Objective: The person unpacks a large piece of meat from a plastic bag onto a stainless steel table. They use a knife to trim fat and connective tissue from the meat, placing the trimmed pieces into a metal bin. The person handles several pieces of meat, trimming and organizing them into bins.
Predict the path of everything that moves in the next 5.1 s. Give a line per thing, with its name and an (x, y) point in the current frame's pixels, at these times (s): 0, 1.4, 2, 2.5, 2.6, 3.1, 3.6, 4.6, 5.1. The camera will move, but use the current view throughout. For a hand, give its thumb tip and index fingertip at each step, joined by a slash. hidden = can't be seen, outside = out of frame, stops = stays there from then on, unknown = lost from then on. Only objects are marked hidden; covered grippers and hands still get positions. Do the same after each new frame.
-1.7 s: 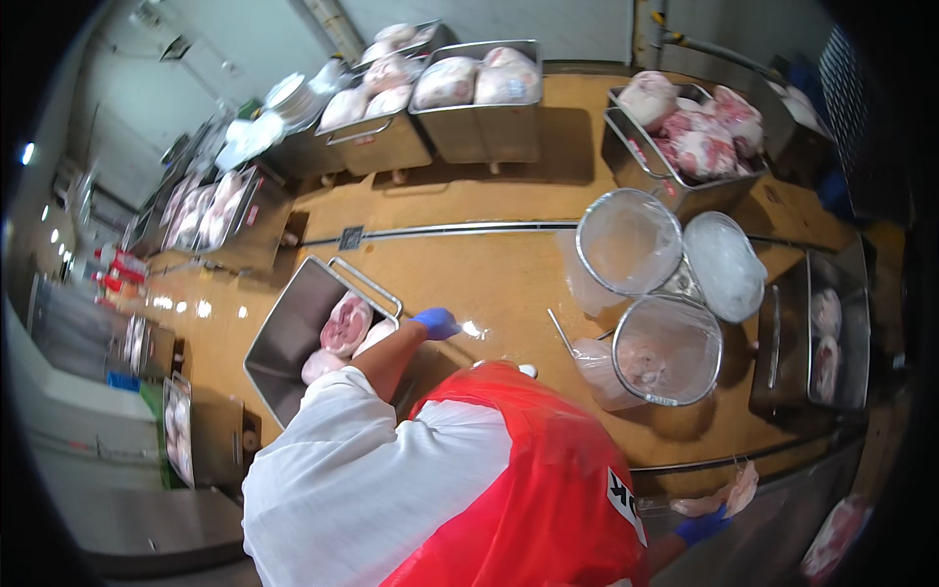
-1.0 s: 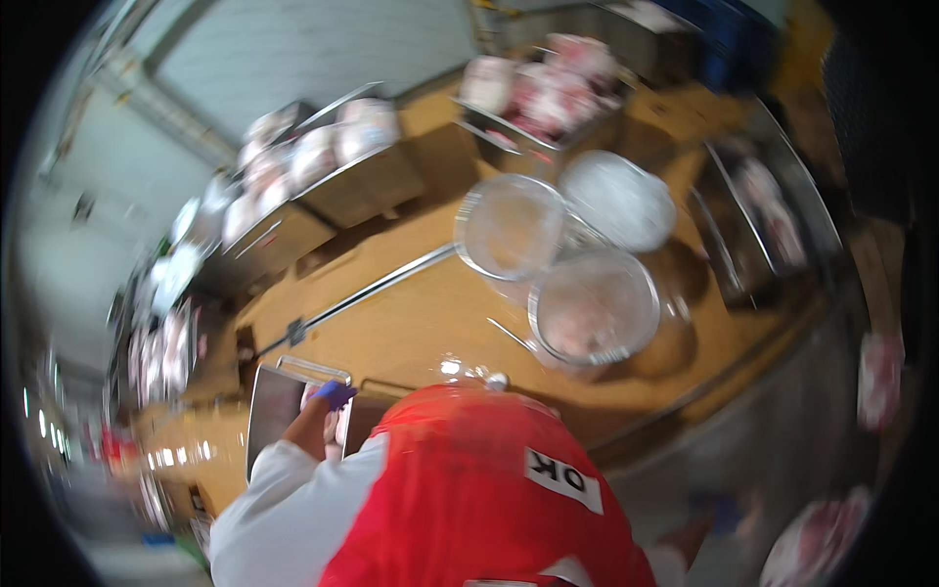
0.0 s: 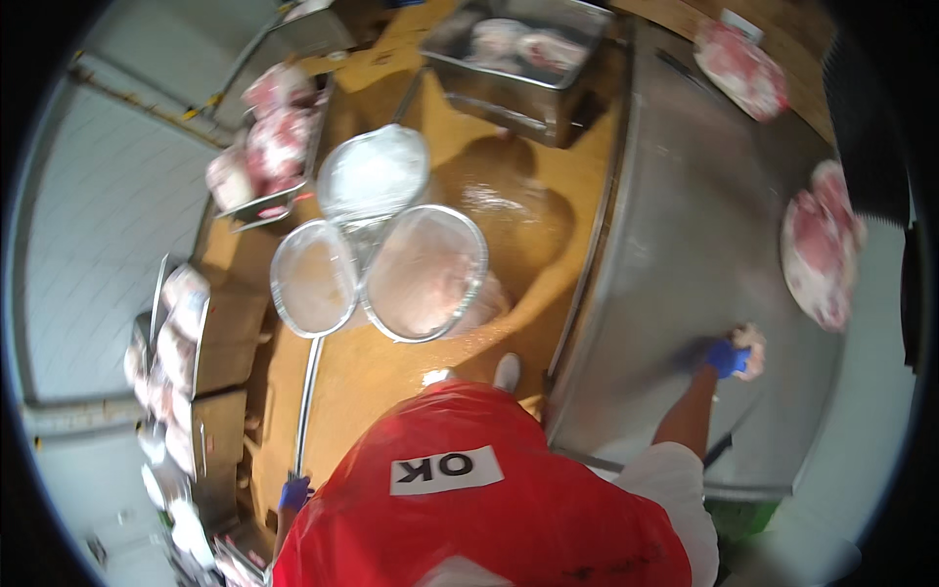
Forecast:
crumpled pinkish plastic wad: (747, 352) (667, 436) (722, 231) (631, 114) (630, 128) (748, 227) (580, 195) (619, 305) (665, 404)
left hand: (306, 470)/(309, 478) (329, 367)/(329, 370) (312, 387)/(313, 395) (305, 385)/(307, 391) (303, 373)/(304, 380) (294, 371)/(294, 376) (332, 301)/(336, 301) (325, 296)/(328, 298) (313, 311)/(313, 315)
right hand: (743, 336)/(752, 334) (666, 401)/(683, 403) (694, 225)/(717, 223) (635, 131)/(639, 117) (646, 145)/(652, 133) (738, 232)/(744, 224) (591, 218)/(599, 203) (594, 320)/(619, 311) (656, 414)/(675, 405)

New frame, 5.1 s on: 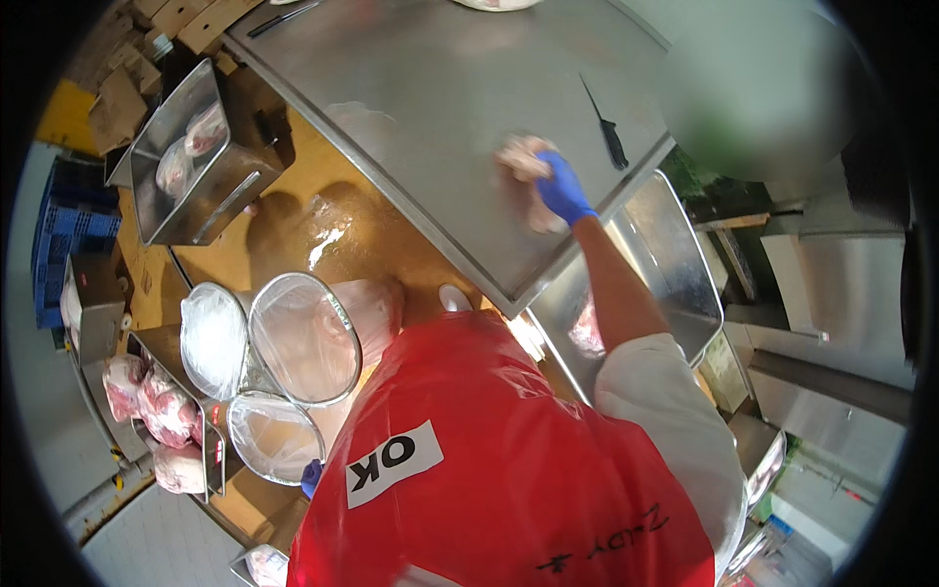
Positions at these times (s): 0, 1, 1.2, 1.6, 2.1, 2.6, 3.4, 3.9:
crumpled pinkish plastic wad: (525, 167) (316, 134) (347, 128) (567, 140) (477, 218) (578, 185) (320, 174) (543, 59)
left hand: (313, 457)/(318, 459) (381, 521)/(388, 524) (369, 515)/(376, 519) (322, 469)/(324, 466) (309, 429)/(309, 426) (325, 464)/(328, 464) (361, 490)/(365, 492) (370, 513)/(379, 516)
right hand: (530, 180)/(532, 157) (328, 143)/(318, 128) (370, 118)/(361, 103) (566, 163)/(568, 150) (473, 227)/(483, 213) (559, 191)/(576, 178) (338, 166)/(328, 152) (525, 65)/(528, 55)

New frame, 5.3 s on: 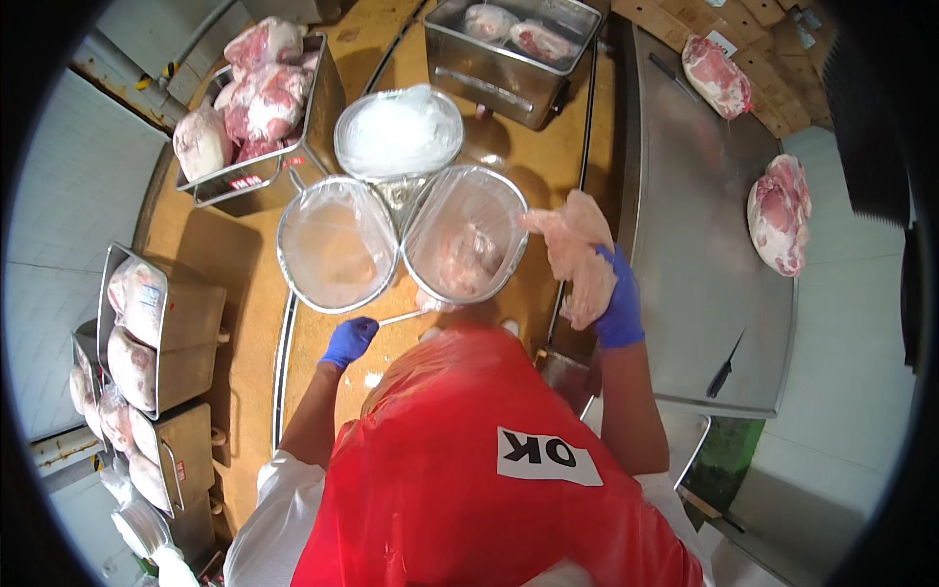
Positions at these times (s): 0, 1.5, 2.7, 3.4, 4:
left hand: (375, 324)/(371, 324) (519, 299)/(528, 281) (648, 399)/(645, 396) (572, 425)/(575, 414) (591, 444)/(590, 424)
right hand: (599, 255)/(592, 240) (491, 505)/(485, 504) (468, 513)/(460, 509) (529, 479)/(525, 473) (524, 476)/(521, 464)

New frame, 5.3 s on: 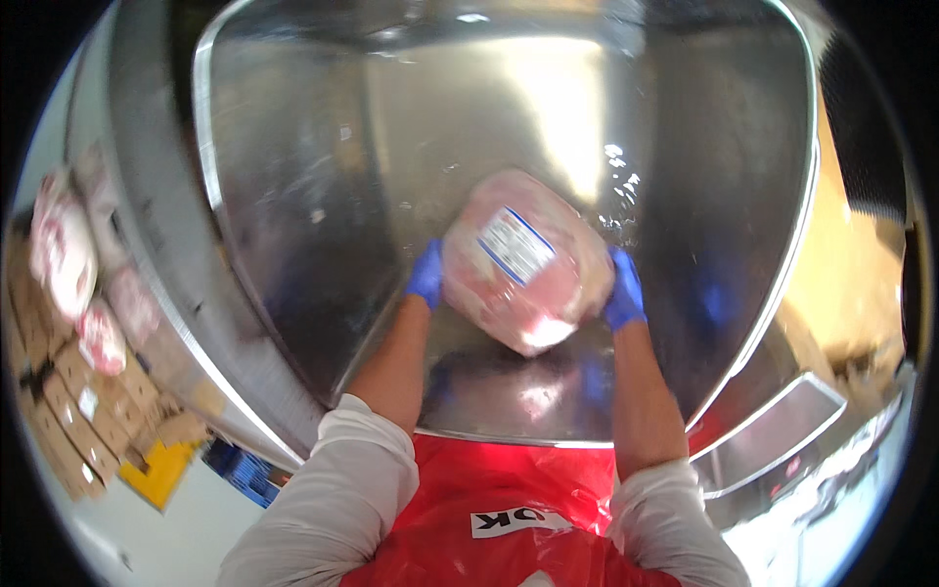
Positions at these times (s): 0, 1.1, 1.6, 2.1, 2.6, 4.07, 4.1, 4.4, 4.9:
large piece of raw pork: (525, 264) (188, 474) (195, 447) (202, 443) (178, 461) (189, 438) (189, 434) (186, 436) (196, 421)
clear plastic meat bag with label: (522, 260) (179, 504) (181, 476) (191, 482) (183, 513) (208, 503) (208, 500) (207, 508) (224, 478)
left hand: (438, 238)/(457, 246) (192, 431)/(186, 406) (190, 424)/(189, 403) (196, 444)/(214, 438) (219, 495)/(225, 481) (238, 492)/(215, 483) (243, 482)/(223, 474) (228, 468)/(216, 463) (214, 460)/(206, 454)
right hand: (615, 249)/(595, 245) (186, 516)/(150, 506) (199, 464)/(164, 457) (209, 456)/(163, 437) (222, 483)/(199, 471) (306, 467)/(302, 452) (304, 467)/(299, 453) (286, 493)/(267, 477) (355, 444)/(360, 412)

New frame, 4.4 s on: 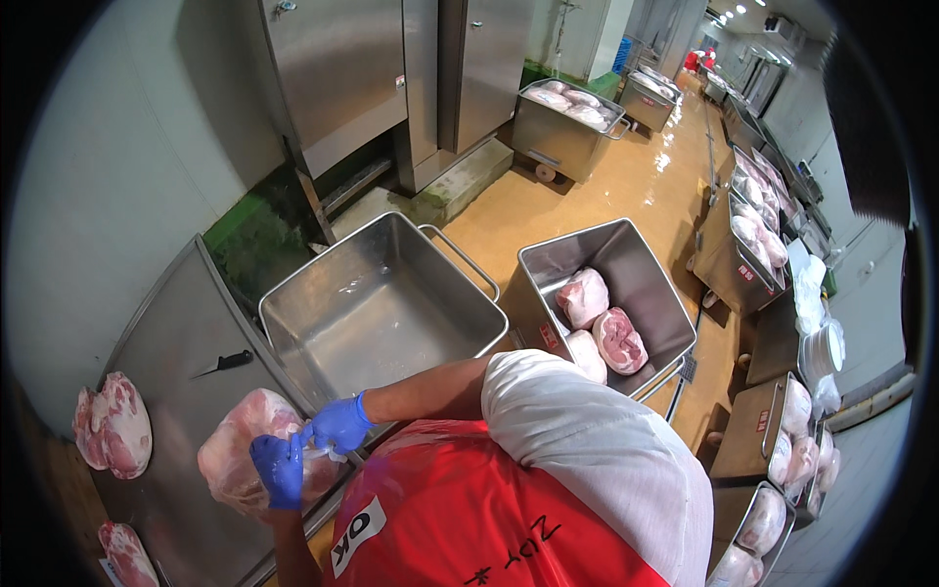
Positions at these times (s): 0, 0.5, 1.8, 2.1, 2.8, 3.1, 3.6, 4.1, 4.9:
large piece of raw pork: (261, 451) (269, 463) (236, 421) (238, 421) (241, 447) (232, 445) (234, 453) stops
clear plastic meat bag with label: (274, 453) (296, 459) (247, 440) (246, 448) (174, 466) (178, 504) (295, 515) (272, 452) (295, 488)
left hand: (295, 440)/(285, 446) (280, 472)/(273, 474) (301, 458)/(274, 465) (248, 500)/(253, 491) (95, 453)/(107, 459) (128, 547)/(138, 548) (324, 575)/outside (225, 440)/(216, 442) (300, 521)/(297, 529)
right hand: (338, 456)/(323, 451) (372, 423)/(369, 411) (288, 469)/(281, 477) (278, 447)/(279, 447) (233, 421)/(233, 395) (265, 487)/(231, 461) (327, 475)/(325, 475) (349, 422)/(349, 422) (249, 414)/(234, 398)

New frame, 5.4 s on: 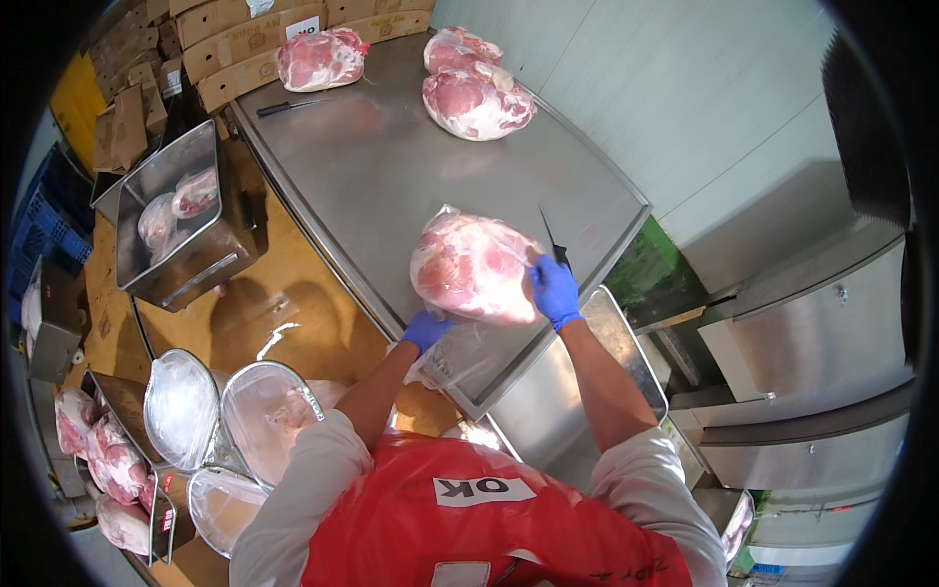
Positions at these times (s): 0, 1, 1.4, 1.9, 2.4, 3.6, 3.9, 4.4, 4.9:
large piece of raw pork: (477, 269) (479, 314) (508, 294) (538, 270) (503, 278) (508, 282) (510, 299) (506, 276) (485, 268)
clear plastic meat bag with label: (455, 330) (464, 340) (482, 318) (480, 315) (469, 319) (458, 349) (477, 337) (487, 336) (425, 348)
left hand: (452, 322)/(441, 321) (430, 347)/(436, 350) (473, 283)/(480, 285) (377, 323)/(383, 321) (455, 329)/(456, 332) (445, 308)/(441, 310) (456, 281)/(463, 289) (454, 255)/(454, 275) (312, 258)/(315, 270)
right hand: (543, 272)/(548, 265) (531, 389)/(525, 388) (593, 326)/(585, 327) (521, 383)/(521, 392) (479, 370)/(490, 364) (489, 358)/(492, 356) (501, 384)/(543, 348) (508, 328)/(527, 279) (489, 388)/(475, 367)

